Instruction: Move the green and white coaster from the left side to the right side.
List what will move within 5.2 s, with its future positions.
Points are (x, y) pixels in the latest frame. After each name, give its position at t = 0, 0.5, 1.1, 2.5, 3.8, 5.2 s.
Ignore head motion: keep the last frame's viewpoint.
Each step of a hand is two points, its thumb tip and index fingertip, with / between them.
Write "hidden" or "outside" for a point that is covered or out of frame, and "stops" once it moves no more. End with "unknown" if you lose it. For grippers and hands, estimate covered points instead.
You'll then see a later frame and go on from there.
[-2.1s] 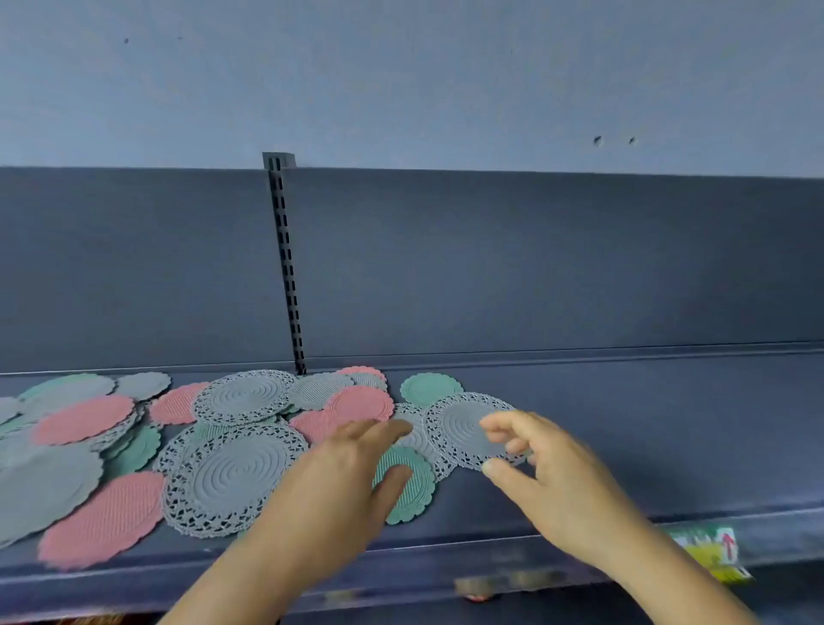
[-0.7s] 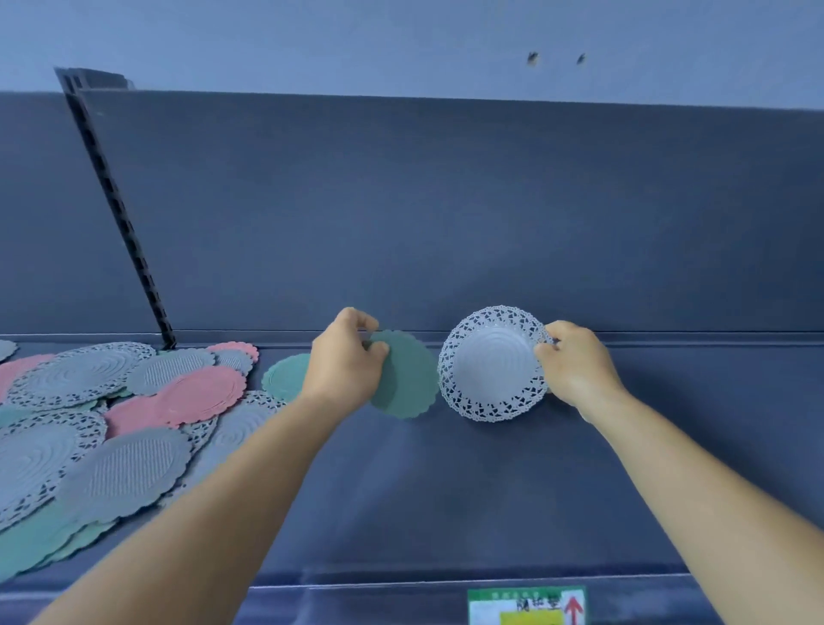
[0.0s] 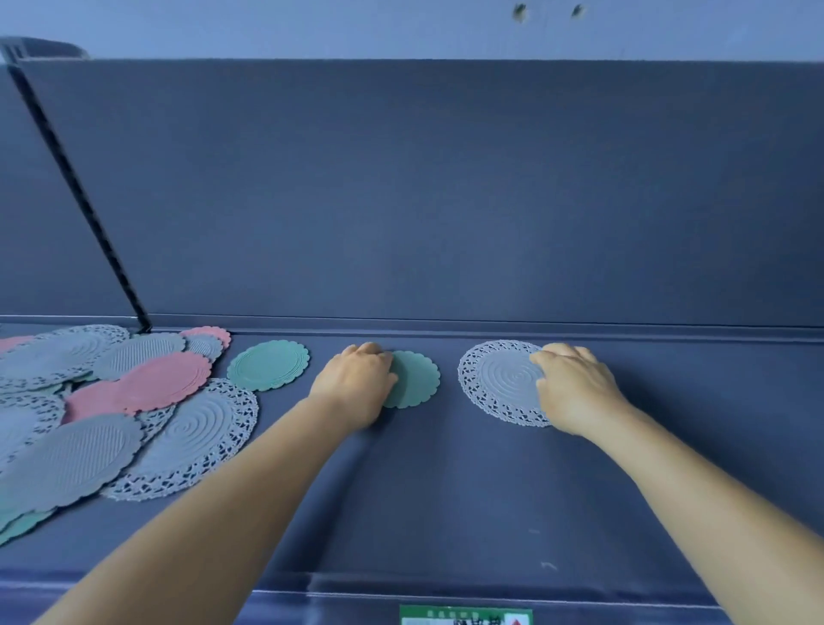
green scalloped coaster: (406, 379) (332, 377) (332, 377) hidden hidden hidden
white lace-edged coaster: (510, 381) (490, 384) stops
pink scalloped coaster: (162, 381) (162, 381) (163, 380) (349, 463) (333, 470) (333, 470)
green scalloped coaster: (268, 365) (268, 365) (265, 362) (393, 381) stops
gray scalloped coaster: (71, 461) (71, 461) (71, 461) (71, 461) (66, 463) (484, 483)
white lace-edged coaster: (184, 438) (184, 438) (184, 438) (184, 438) (178, 435) (544, 362)
left hand: (387, 366)/(384, 365) (233, 373)/(225, 339) (168, 386)/(159, 351) (331, 421)/(339, 408) (89, 473)/(90, 401) (460, 431)/(456, 407)
right hand: (545, 378)/(533, 352) (308, 369)/(314, 331) (253, 367)/(293, 334) (424, 382)/(427, 400) (153, 461)/(241, 400) (614, 360)/(608, 362)

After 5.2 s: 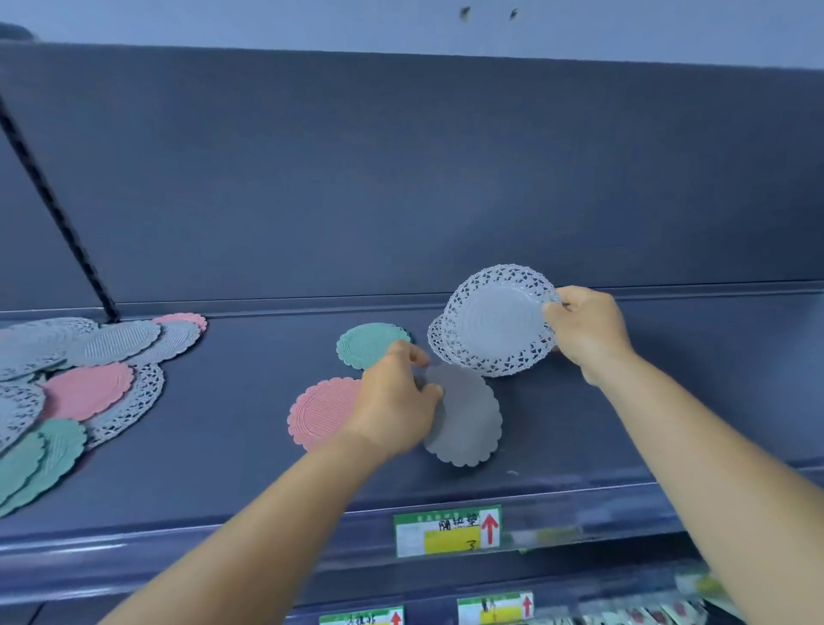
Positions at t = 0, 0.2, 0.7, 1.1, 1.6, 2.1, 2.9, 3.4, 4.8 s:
gray scalloped coaster: (457, 414) (468, 422) (472, 427) (463, 425) stops
white lace-edged coaster: (501, 320) (480, 317) (476, 343) (458, 341) stops
white lace-edged coaster: (13, 412) (13, 412) (13, 412) (13, 412) (13, 412) (13, 412) (9, 440) (76, 372) (436, 314)
green scalloped coaster: (15, 466) (15, 466) (15, 466) (15, 466) (15, 466) (15, 466) (60, 488) (194, 407) (384, 348)
left hand: (434, 377)/(429, 358) (445, 385)/(438, 364) (448, 389)/(458, 389) (415, 380)/(399, 352) (134, 416)/(136, 364) outside outside outside/(4, 360) (395, 302)/(393, 306)
right hand: (557, 311)/(553, 315) (533, 306)/(524, 313) (523, 330)/(515, 321) (457, 342)/(460, 306) (196, 395)/(221, 346) outside/(32, 387) (44, 453)/(53, 427) (201, 374)/(189, 377) (491, 303)/(483, 282)

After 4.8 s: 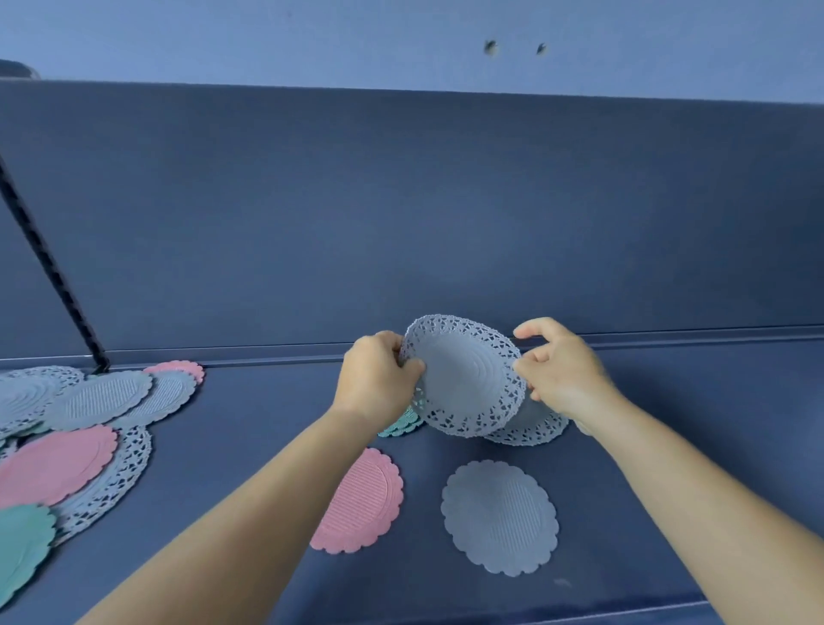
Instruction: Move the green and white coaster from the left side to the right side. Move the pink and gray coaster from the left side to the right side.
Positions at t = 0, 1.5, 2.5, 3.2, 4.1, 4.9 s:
white lace-edged coaster: (462, 375) (516, 403) stops
white lace-edged coaster: (28, 396) (28, 396) (28, 396) outside (166, 386) (389, 370)
gray scalloped coaster: (98, 399) (98, 399) (98, 399) (65, 389) (205, 453) (497, 501)
left hand: (414, 359)/(412, 362) outside/(4, 434) outside outside (59, 393)/(62, 388) (334, 372)/(343, 367)
right hand: (521, 359)/(510, 334) (45, 495)/(99, 428) (64, 407)/(125, 372) (112, 370)/(115, 362) (274, 432)/(257, 417) (532, 470)/(520, 460)

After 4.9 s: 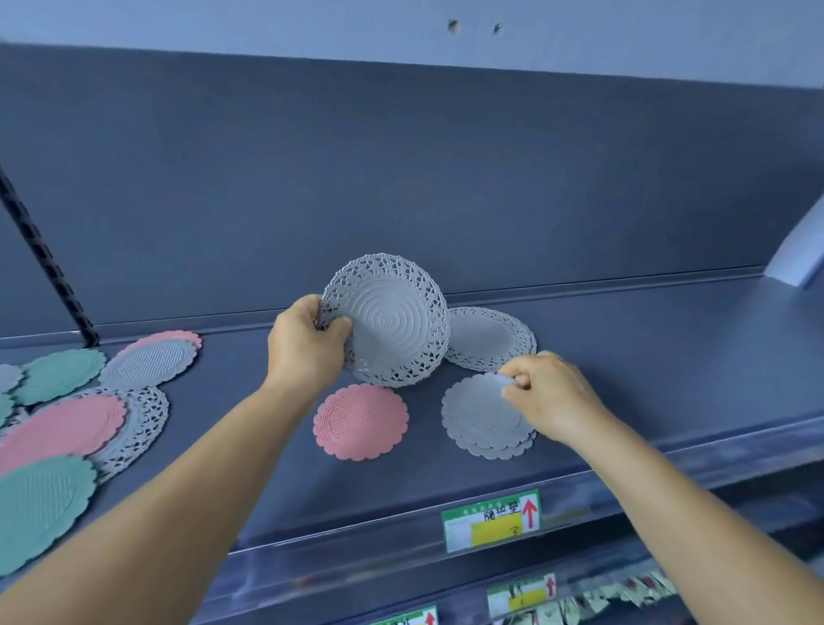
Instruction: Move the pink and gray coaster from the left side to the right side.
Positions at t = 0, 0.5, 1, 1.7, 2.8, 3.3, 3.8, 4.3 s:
white lace-edged coaster: (384, 320) (467, 325) (473, 343) (494, 334) stops
green scalloped coaster: outside outside outside outside outside outside outside (52, 374)
pink scalloped coaster: (62, 430) (62, 430) (62, 430) (62, 430) (62, 430) (54, 425) (58, 421) (178, 383)
left hand: (340, 318)/(348, 311) (434, 311)/(433, 301) (445, 337)/(433, 334) (204, 382)/(194, 347) outside outside outside (51, 356)/(62, 352)
right hand: (512, 385)/(501, 381) (523, 322)/(519, 292) (516, 331)/(514, 324) (247, 379)/(269, 329) (36, 439)/(93, 386) (52, 440)/(85, 384) (96, 404)/(104, 372) (226, 359)/(222, 350)

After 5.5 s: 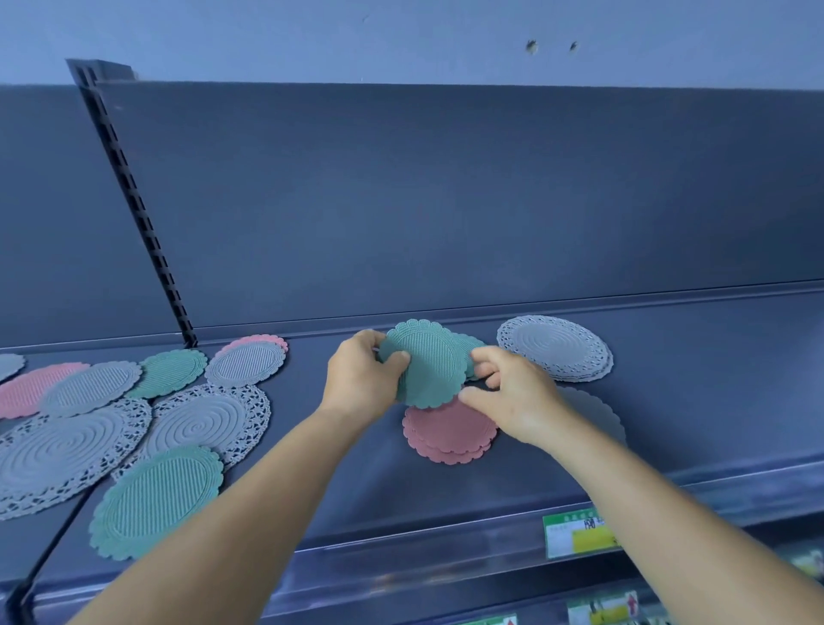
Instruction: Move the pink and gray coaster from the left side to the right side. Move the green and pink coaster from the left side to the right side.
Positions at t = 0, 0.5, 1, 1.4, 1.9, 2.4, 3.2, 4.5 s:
green scalloped coaster: (422, 363) (453, 333) (451, 353) (443, 353) stops
pink scalloped coaster: outside outside outside outside outside outside outside (368, 384)
green scalloped coaster: (156, 500) (156, 500) (156, 500) (156, 500) (156, 500) (156, 500) (163, 495) (457, 401)
left hand: (401, 349)/(399, 347) (421, 343)/(423, 329) (426, 352)/(418, 356) (332, 370)/(318, 339) (129, 431)/(118, 396) (89, 467)/(86, 425) outside/(10, 483) (346, 340)/(355, 343)
right hand: (459, 391)/(464, 354) (497, 334)/(480, 312) (481, 349)/(471, 338) (361, 360)/(364, 324) (190, 420)/(214, 378) (148, 460)/(191, 408) (169, 460)/(135, 455) (466, 365)/(462, 359)

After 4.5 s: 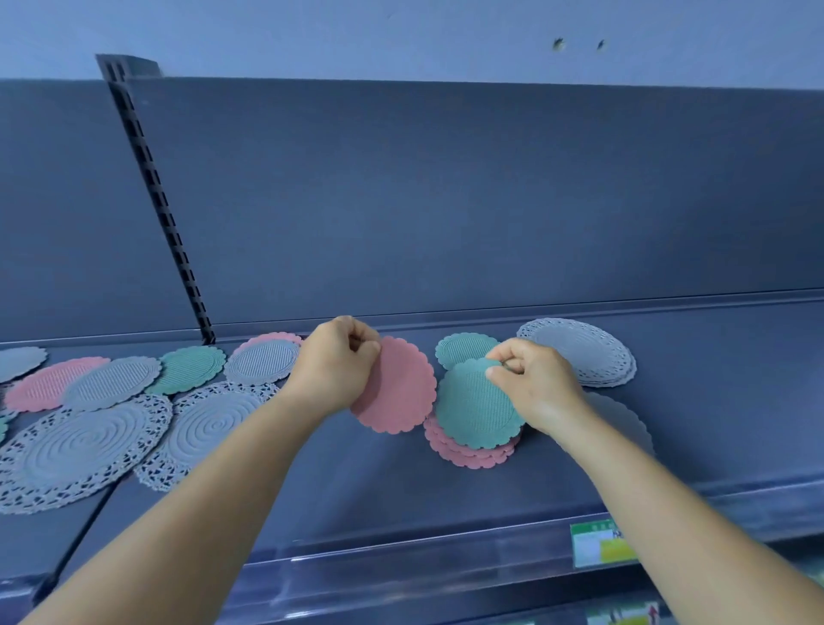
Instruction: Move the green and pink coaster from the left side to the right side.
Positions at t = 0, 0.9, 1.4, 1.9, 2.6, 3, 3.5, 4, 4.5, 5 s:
pink scalloped coaster: (391, 384) (461, 406) (471, 416) (471, 424) stops
green scalloped coaster: (479, 403) (490, 339) (469, 354) (479, 357) stops
white lace-edged coaster: (75, 450) (75, 450) (75, 450) (75, 450) (75, 450) (101, 454) (122, 456) (289, 375) (495, 327) (544, 318)
white lace-edged coaster: (203, 432) (203, 432) (203, 432) (203, 432) (203, 432) (225, 435) (239, 440) (385, 370) (581, 321) (596, 349)
left hand: (368, 340)/(378, 343) (434, 375)/(435, 377) (451, 395)/(445, 384) (335, 394)/(325, 356) (115, 454)/(101, 424) (110, 474)/(81, 416) (52, 438)/(57, 427) (230, 354)/(235, 356) (450, 308)/(456, 306) (502, 300)/(507, 296)
right hand: (489, 367)/(485, 361) (519, 331)/(507, 304) (489, 348)/(485, 331) (375, 362)/(376, 331) (188, 445)/(250, 386) (195, 453)/(265, 382) (273, 405)/(274, 393) (435, 342)/(427, 337) (627, 309)/(610, 310) (622, 308)/(607, 313)

